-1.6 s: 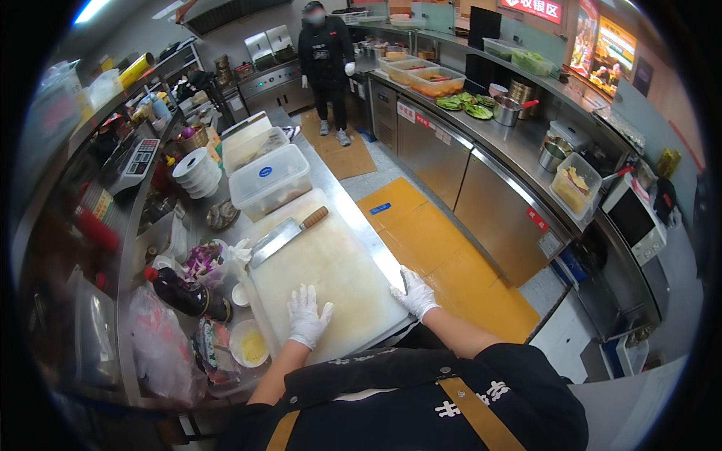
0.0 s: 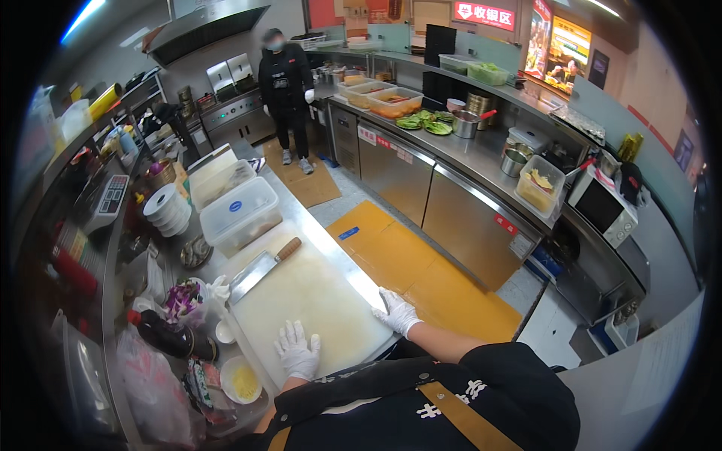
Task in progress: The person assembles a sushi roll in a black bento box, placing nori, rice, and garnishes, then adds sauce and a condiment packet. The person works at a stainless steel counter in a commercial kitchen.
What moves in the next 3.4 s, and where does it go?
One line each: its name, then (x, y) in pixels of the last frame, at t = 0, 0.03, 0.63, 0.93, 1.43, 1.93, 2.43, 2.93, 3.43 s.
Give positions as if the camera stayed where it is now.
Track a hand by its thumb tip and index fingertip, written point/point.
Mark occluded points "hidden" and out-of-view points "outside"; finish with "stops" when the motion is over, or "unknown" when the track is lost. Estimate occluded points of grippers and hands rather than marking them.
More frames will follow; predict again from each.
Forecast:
right hand: (372, 310)/(382, 288) (372, 310)/(382, 288) (374, 310)/(384, 289) (374, 310)/(381, 298) (372, 309)/(381, 306) (373, 310)/(386, 312) (374, 311)/(386, 310) stops

